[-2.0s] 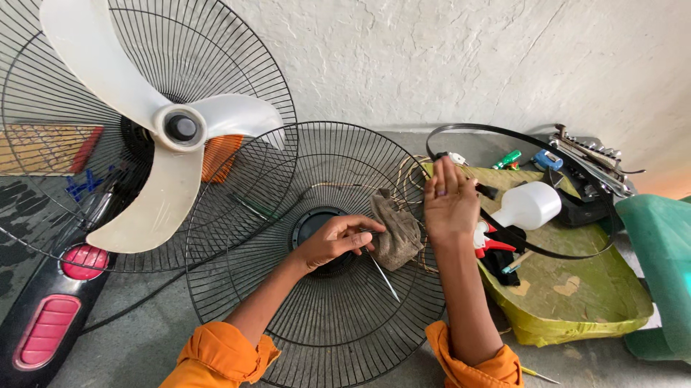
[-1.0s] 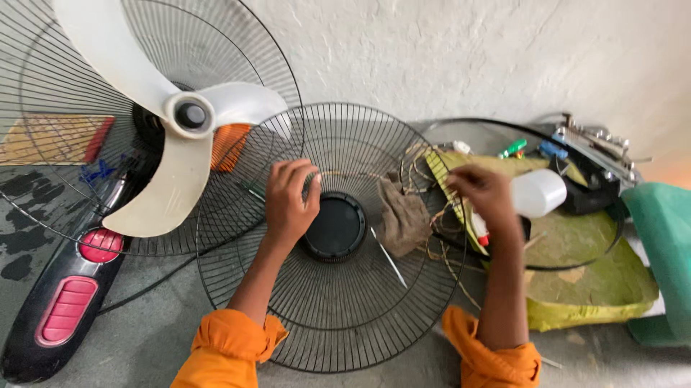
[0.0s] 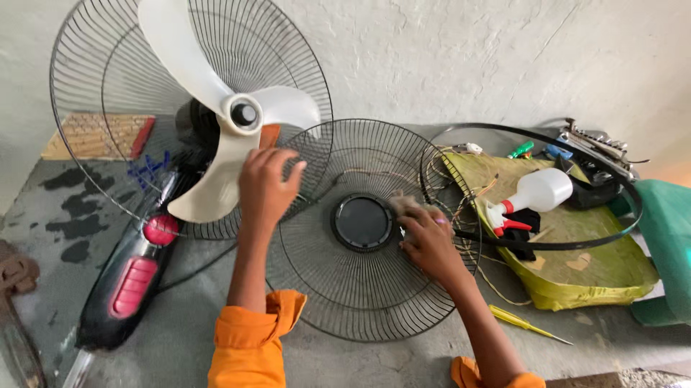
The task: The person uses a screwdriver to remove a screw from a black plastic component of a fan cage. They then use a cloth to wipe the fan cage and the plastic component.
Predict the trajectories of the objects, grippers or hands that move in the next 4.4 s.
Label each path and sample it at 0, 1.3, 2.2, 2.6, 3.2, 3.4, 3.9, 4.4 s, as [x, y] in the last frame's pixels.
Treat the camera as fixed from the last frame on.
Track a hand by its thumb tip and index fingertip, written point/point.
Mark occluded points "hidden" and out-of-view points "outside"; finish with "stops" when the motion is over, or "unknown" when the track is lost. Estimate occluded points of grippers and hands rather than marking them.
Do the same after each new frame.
black wire front fan cage: [365, 228] [364, 231] [369, 231] [375, 219] [369, 223] stops
round black plastic cap: [363, 222] [361, 220] [363, 224] [375, 213] [369, 214] stops
brown cloth rag: [410, 209] [410, 213] [441, 232] stops
left hand: [303, 167]/[296, 157] [300, 180]/[290, 161] [287, 168]/[267, 149] [255, 144]/[270, 143] [316, 177]/[353, 182] stops
right hand: [402, 244]/[401, 222] [406, 234]/[400, 220] [345, 201]/[356, 187] [378, 178]/[377, 177] [394, 203]/[390, 188] [396, 203]/[391, 189] [396, 205]/[392, 187] [378, 243]/[365, 179]

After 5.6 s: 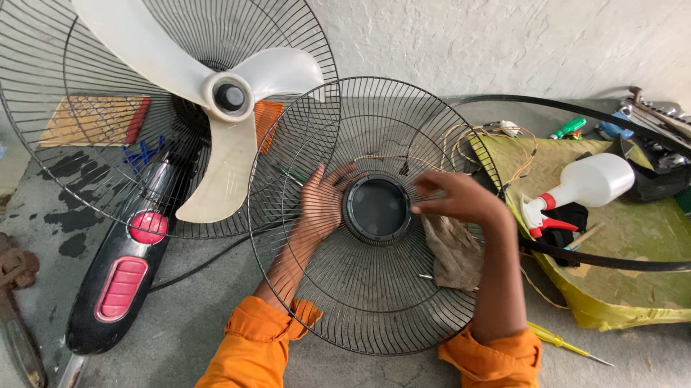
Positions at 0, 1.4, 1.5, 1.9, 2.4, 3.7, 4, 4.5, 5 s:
black wire front fan cage: [377, 214] [374, 216] [374, 216] [375, 212] [371, 220] [375, 243] stops
round black plastic cap: [377, 208] [370, 208] [371, 208] [371, 202] [341, 207] [375, 205] [370, 208] [358, 200] [362, 194]
brown cloth rag: [453, 253] [401, 236] [409, 235] [403, 230] [415, 222] [433, 172] [423, 205] [375, 206] [392, 207]
left hand: [318, 165]/[356, 169] [320, 166]/[356, 171] [319, 167]/[352, 169] [340, 177]/[352, 169] [322, 178]/[326, 167] [342, 164]/[344, 163] [350, 173]/[350, 171] [346, 173]/[345, 174] [347, 170]/[344, 174]
right hand: [415, 210]/[419, 180] [374, 225]/[372, 218] [369, 214]/[373, 207] [372, 216]/[368, 210] [406, 183]/[403, 178] [449, 155]/[455, 146] [404, 171]/[408, 154] [364, 202]/[369, 187] [391, 214]/[386, 202]

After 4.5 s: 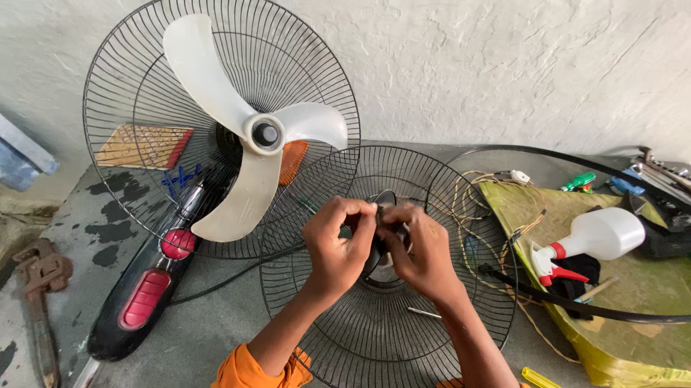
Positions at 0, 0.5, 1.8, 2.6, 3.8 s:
brown cloth rag: [395, 232] [404, 234] [405, 248] [409, 258] [403, 264]
left hand: [368, 208]/[367, 208] [369, 205]/[367, 208] [368, 204]/[360, 198] [370, 246]/[355, 218] [364, 255]/[347, 232]
right hand: [381, 235]/[387, 222] [405, 249]/[402, 237] [383, 228]/[396, 191] [393, 229]/[397, 209] [381, 250]/[379, 228]

